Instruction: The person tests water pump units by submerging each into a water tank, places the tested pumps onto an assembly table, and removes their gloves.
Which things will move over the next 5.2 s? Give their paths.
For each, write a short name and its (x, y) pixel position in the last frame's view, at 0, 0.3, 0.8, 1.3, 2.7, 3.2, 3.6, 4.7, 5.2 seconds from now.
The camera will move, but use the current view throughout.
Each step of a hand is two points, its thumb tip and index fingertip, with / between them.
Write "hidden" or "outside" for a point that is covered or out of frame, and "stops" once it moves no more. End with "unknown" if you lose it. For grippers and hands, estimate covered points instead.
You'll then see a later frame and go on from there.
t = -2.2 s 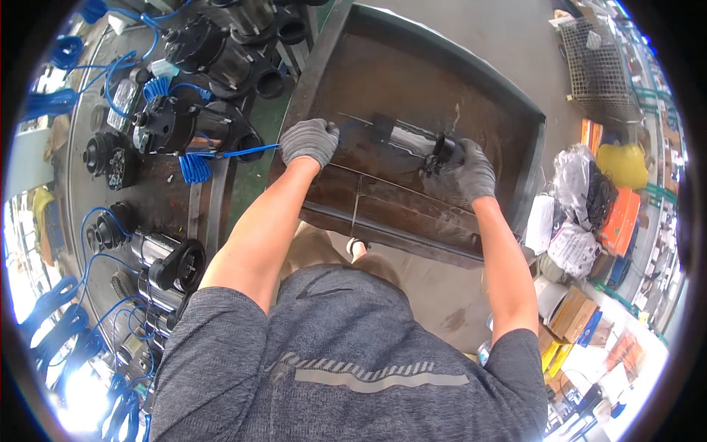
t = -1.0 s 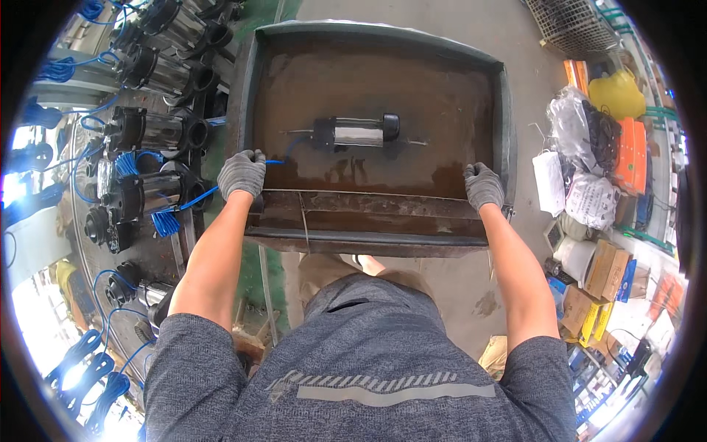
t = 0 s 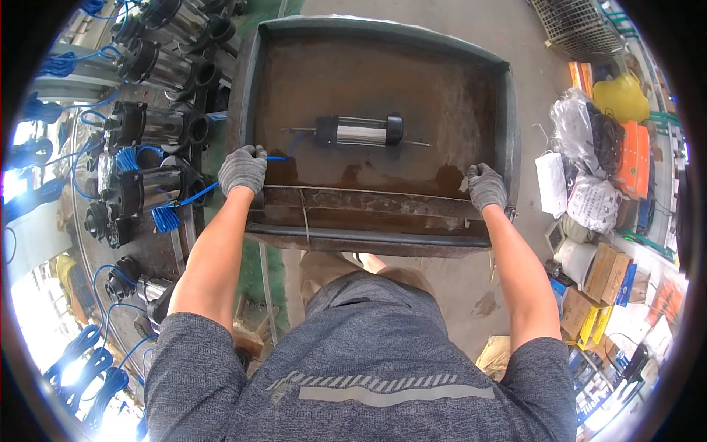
left hand: (260, 146)/(254, 155) (260, 146)/(254, 155) (260, 147)/(254, 156) (259, 146)/(253, 156) (261, 146)/(253, 153) (260, 146)/(254, 155) (261, 146)/(255, 156) (273, 145)/(260, 157) (278, 151)/(266, 159)
right hand: (473, 166)/(478, 168) (473, 166)/(478, 168) (473, 166)/(477, 168) (474, 166)/(477, 168) (474, 166)/(478, 168) (473, 167)/(477, 168) (473, 166)/(479, 168) (479, 167)/(484, 170) (411, 122)/(420, 111)

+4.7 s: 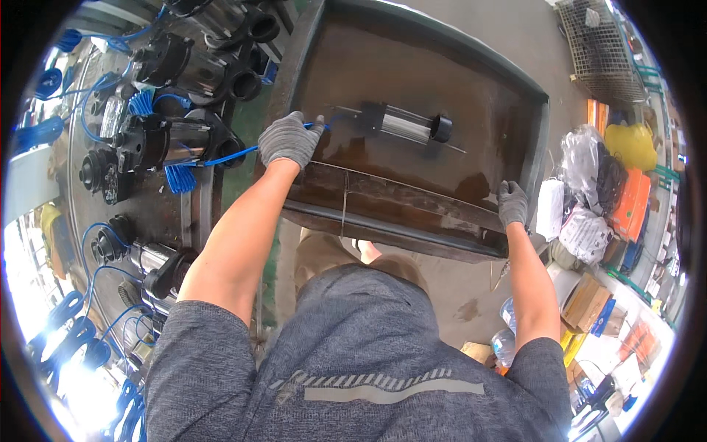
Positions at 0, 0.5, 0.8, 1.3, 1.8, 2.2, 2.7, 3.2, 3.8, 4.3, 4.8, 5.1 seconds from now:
steel and black water pump: (405, 125) (405, 125) (404, 125) (404, 127) (406, 129) (429, 149) (380, 223) (380, 212) stops
thin metal tube fitting: hidden hidden hidden hidden hidden (341, 129) (292, 218) (294, 205) (304, 183) (312, 182) (311, 187) (308, 192)
left hand: (319, 119)/(300, 128) (322, 126)/(306, 131) (324, 126)/(309, 134) (323, 121)/(311, 135) (320, 113)/(311, 125) (233, 121)/(241, 133) (185, 197)/(195, 198) (260, 276)/(251, 243) (291, 185)/(288, 169) (310, 162)/(298, 180) (305, 167)/(302, 167) (302, 187)/(302, 172)
right hand: (502, 182)/(504, 186) (456, 128)/(464, 119) (442, 126)/(449, 119) (440, 130)/(453, 118) (444, 127)/(457, 114) (497, 156)/(493, 144) (447, 222)/(446, 212) (425, 228)/(432, 213) stops

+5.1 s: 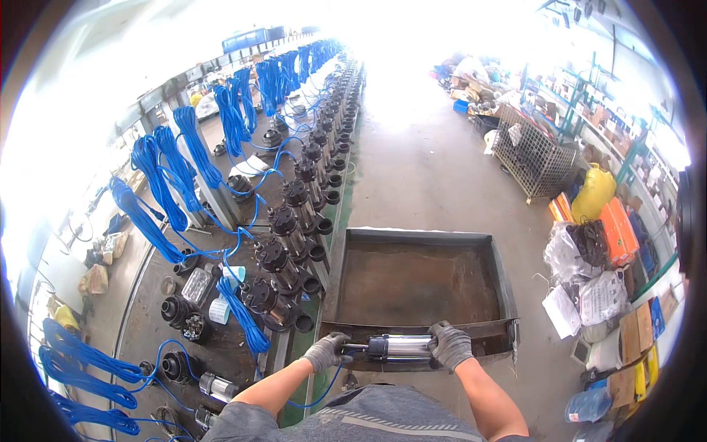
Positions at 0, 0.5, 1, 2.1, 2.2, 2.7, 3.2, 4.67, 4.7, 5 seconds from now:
thin metal tube fitting: (355, 347) (354, 346) (354, 345) (353, 345) (355, 344) (340, 330) stops
left hand: (350, 345)/(348, 339) (344, 335)/(345, 338) (344, 341)/(342, 339) (339, 339)/(341, 343) (340, 336)/(341, 344) (324, 323)/(326, 337) (370, 361)/(369, 344) (333, 368)/(331, 373) (334, 368)/(333, 373) (336, 357)/(336, 366)
right hand: (432, 342)/(433, 332) (431, 340)/(431, 331) (430, 340)/(430, 332) (433, 342)/(433, 333) (433, 340)/(433, 332) (431, 338)/(434, 330) (455, 353)/(458, 355) (454, 346)/(446, 343) (453, 349)/(445, 343) (445, 355)/(439, 346)

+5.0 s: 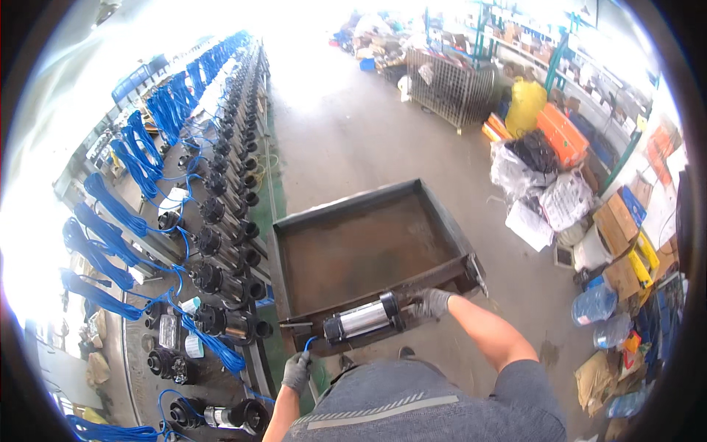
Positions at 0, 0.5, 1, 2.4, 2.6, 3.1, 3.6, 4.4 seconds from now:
steel and black water pump: (363, 319) (359, 320) (397, 300) (412, 297) (375, 313) (397, 305) (401, 304) (377, 318)
left hand: (308, 350)/(312, 359) (306, 333)/(310, 344) (327, 330)/(323, 334) (340, 310)/(338, 318) (287, 328)/(293, 339) (317, 324)/(318, 332) (322, 316)/(325, 326) (258, 356)/(237, 362)
right hand: (411, 312)/(402, 305) (410, 312)/(405, 306) (472, 273)/(473, 275) (443, 282)/(446, 279) (411, 295)/(418, 281) (432, 290)/(435, 284) (439, 294)/(438, 284) (404, 291)/(404, 275)

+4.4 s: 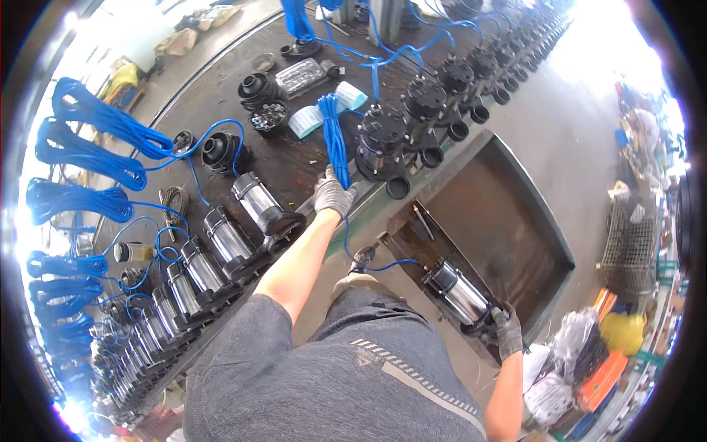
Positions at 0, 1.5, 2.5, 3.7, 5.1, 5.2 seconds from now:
steel and black water pump: (457, 294) (305, 173) (305, 173) (305, 173) hidden hidden
coiled blue power cable: (336, 144) (103, 198) (124, 86) hidden hidden hidden
left hand: (352, 188)/(328, 168) (215, 218)/(174, 184) (198, 118)/(153, 100) (463, 315)/(453, 314) outside outside
right hand: (493, 311)/(503, 300) (360, 191)/(361, 187) (474, 277)/(467, 274) (483, 367)/(483, 335) outside outside

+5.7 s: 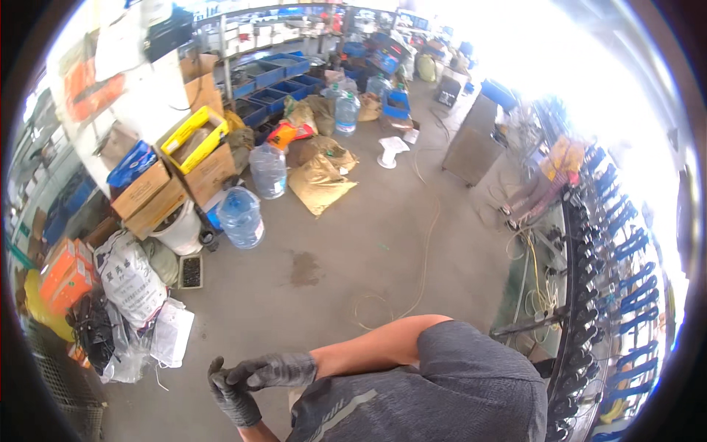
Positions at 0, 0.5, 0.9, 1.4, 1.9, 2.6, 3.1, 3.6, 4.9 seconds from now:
left hand: (215, 376)/(221, 368) outside/(170, 438) outside unknown
right hand: (253, 383)/(232, 383) (162, 433)/outside outside unknown

